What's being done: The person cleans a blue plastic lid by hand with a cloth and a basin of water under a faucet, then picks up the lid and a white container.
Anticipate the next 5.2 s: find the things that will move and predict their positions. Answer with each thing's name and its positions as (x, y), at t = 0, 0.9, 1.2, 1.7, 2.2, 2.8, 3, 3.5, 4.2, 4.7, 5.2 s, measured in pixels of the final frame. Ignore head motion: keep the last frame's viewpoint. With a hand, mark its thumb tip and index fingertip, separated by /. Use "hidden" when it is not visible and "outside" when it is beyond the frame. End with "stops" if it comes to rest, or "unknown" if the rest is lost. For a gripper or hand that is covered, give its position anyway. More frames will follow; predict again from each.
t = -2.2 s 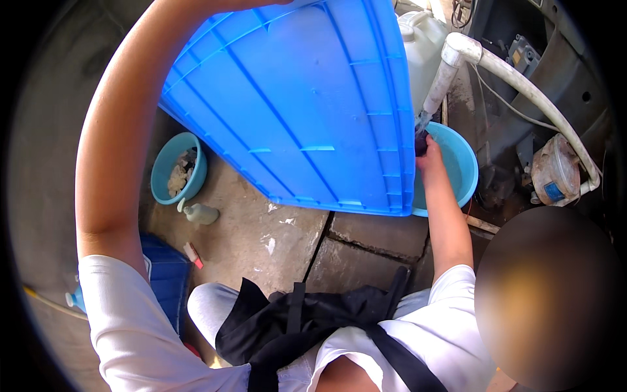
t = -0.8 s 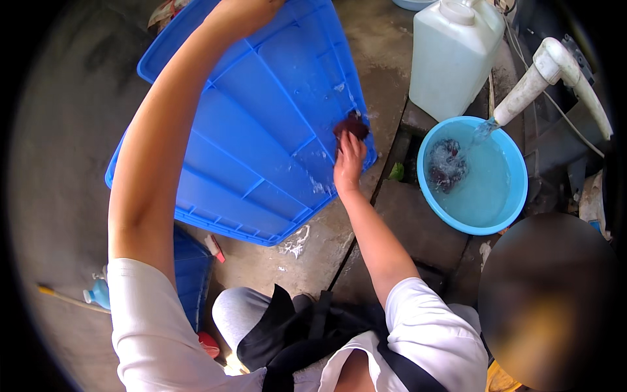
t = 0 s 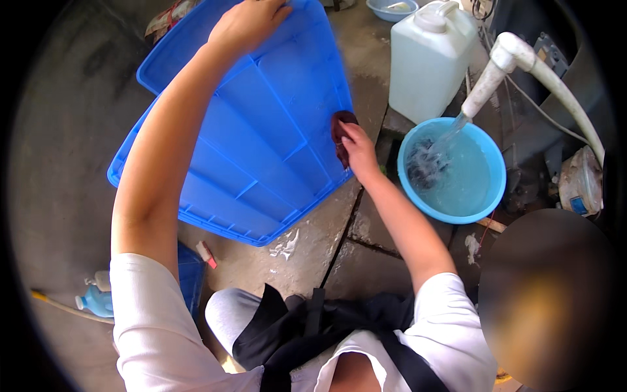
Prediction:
blue plastic lid: (253, 127) (306, 133) (273, 167) (262, 184) (260, 177) (267, 183) (266, 186) (264, 192) (267, 202) (293, 181) (269, 181)
dark maroon cloth: (343, 134) (422, 152) (411, 154) (311, 183) (331, 183) (317, 195) (298, 213) (286, 225) (319, 212) (341, 192) (347, 170)
left hand: (288, 12)/(278, 3) (239, 157)/(227, 124) (202, 207)/(210, 188) (239, 219)/(229, 212) (254, 220)/(238, 207) (254, 221)/(240, 210) (253, 225)/(239, 215) (250, 220)/(241, 212) (256, 223)/(247, 215) (224, 225)/(222, 217) (190, 229)/(191, 225)
right hand: (348, 136)/(345, 123) (449, 139)/(438, 131) (418, 143)/(409, 137) (316, 199)/(312, 191) (325, 199)/(324, 192) (305, 219)/(302, 215) (287, 237)/(284, 231) (278, 264)/(274, 259) (314, 246)/(309, 246) (332, 224)/(329, 220) (344, 187)/(344, 182)

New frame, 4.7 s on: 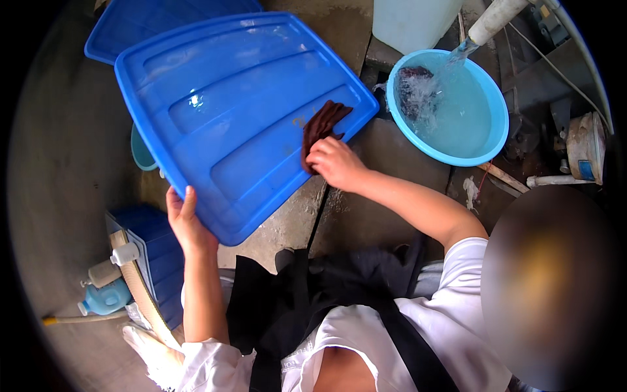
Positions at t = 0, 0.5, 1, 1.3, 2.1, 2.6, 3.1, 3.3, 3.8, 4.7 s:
blue plastic lid: (240, 118) (222, 125) (214, 111) (206, 105) (161, 105) (135, 62) (207, 3) outside outside (182, 16)
dark maroon cloth: (322, 129) (328, 105) (332, 94) (322, 90) (336, 91) (422, 99) (410, 101) (415, 102) (419, 122) (434, 146)
left hand: (189, 187)/(186, 178) (157, 199)/(159, 194) (158, 189)/(157, 186) (157, 187)/(157, 183) (155, 184)/(154, 180) (88, 112)/(92, 101) (143, 49)/(140, 16) (211, 119)/(225, 81) (331, 121)/(322, 100) (147, 68)/(148, 71)
right hand: (314, 167)/(311, 163) (326, 124)/(326, 119) (329, 112)/(324, 107) (312, 104)/(305, 100) (328, 98)/(330, 101) (437, 74)/(429, 66) (407, 87)/(424, 78) (416, 102)/(422, 91) (423, 110)/(438, 95) (442, 139)/(442, 134)

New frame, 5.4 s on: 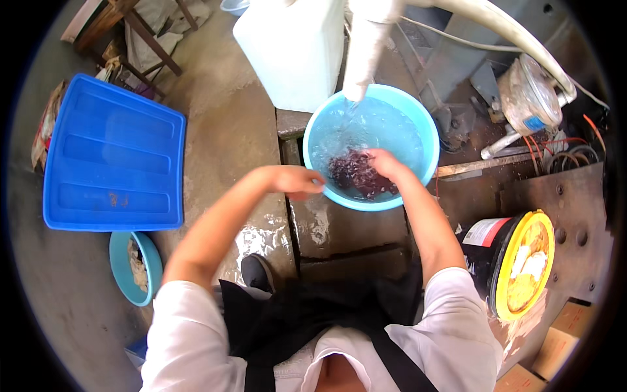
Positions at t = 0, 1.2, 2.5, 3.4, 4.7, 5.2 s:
dark maroon cloth: (359, 173) (356, 161) (371, 165) (337, 163) (359, 174) (336, 159)
left hand: (321, 184)/(320, 175) (335, 146)/(351, 150) (335, 152)/(349, 151) (337, 152)/(353, 151) (337, 147)/(352, 146) (327, 145)/(347, 147)
right hand: (375, 155)/(370, 154) (379, 144)/(387, 140) (370, 152)/(377, 147) (353, 150)/(358, 148) (353, 146)/(360, 144) (336, 181)/(340, 174)

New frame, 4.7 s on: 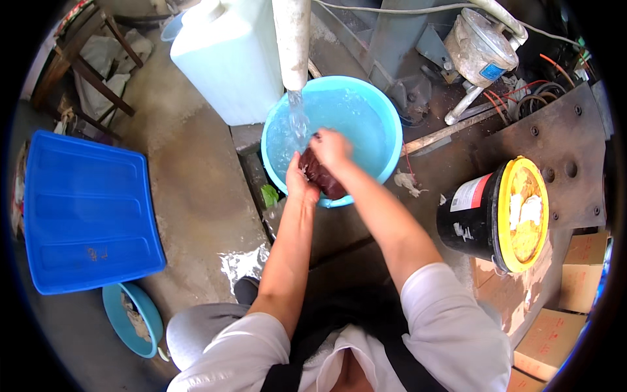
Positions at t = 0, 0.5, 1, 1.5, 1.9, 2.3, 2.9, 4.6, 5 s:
dark maroon cloth: (319, 171) (292, 161) (290, 155) (308, 154) (287, 157) (306, 168) (289, 169) (306, 167) (294, 163)
left hand: (290, 149)/(305, 145) (280, 150)/(302, 148) (288, 151)/(302, 148) (281, 152)/(296, 154) (288, 155)/(295, 150) (286, 152)/(302, 147) (269, 155)/(287, 152) (293, 154)/(306, 150) (269, 156)/(286, 154)
right hand: (306, 143)/(313, 140) (297, 183)/(299, 175) (294, 158)/(300, 153) (317, 159)/(321, 147) (279, 175)/(291, 169) (305, 148)/(312, 150) (276, 197)/(284, 185) (306, 140)/(313, 143) (296, 163)/(301, 156)

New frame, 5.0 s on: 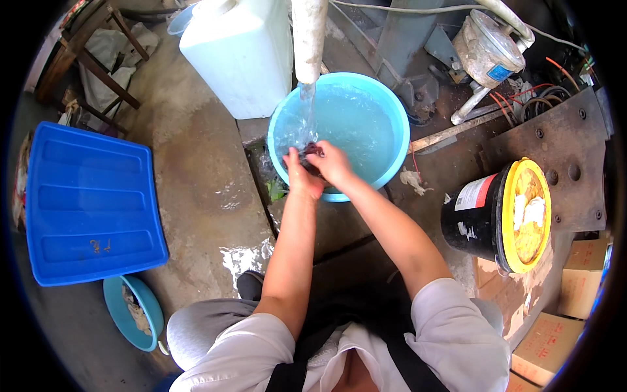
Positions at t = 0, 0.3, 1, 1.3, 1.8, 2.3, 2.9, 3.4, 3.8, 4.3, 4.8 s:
dark maroon cloth: (310, 158) (306, 165) (314, 154) (326, 161) (313, 141) (306, 146) (316, 137) (288, 159) (283, 182) (245, 190) (215, 177)
left hand: (285, 150)/(301, 148) (305, 155)/(314, 150) (285, 149)/(275, 146) (310, 164)/(291, 136) (303, 130)/(300, 125) (290, 139)/(280, 131) (286, 124)/(295, 115) (299, 161)/(302, 164) (302, 162)/(299, 179) (237, 146)/(243, 162) (168, 179)/(178, 184)
right hand: (311, 158)/(317, 151) (305, 147)/(311, 152) (332, 147)/(347, 133) (327, 139)/(329, 142) (348, 137)/(351, 137) (336, 119)/(314, 121) (330, 121)/(318, 117) (267, 192)/(269, 189) (266, 235)/(265, 230) (273, 232)/(260, 237) (400, 143)/(405, 132)

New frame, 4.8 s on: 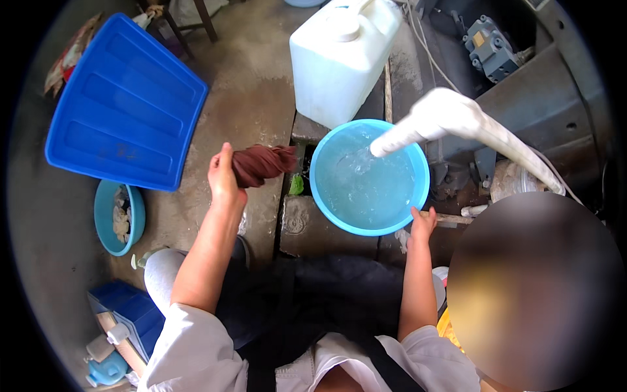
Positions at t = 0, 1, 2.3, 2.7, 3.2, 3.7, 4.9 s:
dark maroon cloth: (262, 164) (273, 255) (138, 310) outside outside outside (148, 47)
light blue plastic basin: (369, 177) (362, 200) (375, 245) (163, 304) (132, 378) (132, 371) (132, 371)
left hand: (223, 146)/(228, 152) (234, 238)/(239, 246) (115, 308)/(125, 312) outside outside outside (82, 104)/(82, 89)
right hand: (409, 209)/(418, 202) (397, 209)/(403, 207) (398, 226)/(400, 219) (221, 307)/(221, 289) (138, 370)/(135, 364) (153, 359)/(160, 352) (150, 25)/(166, 37)

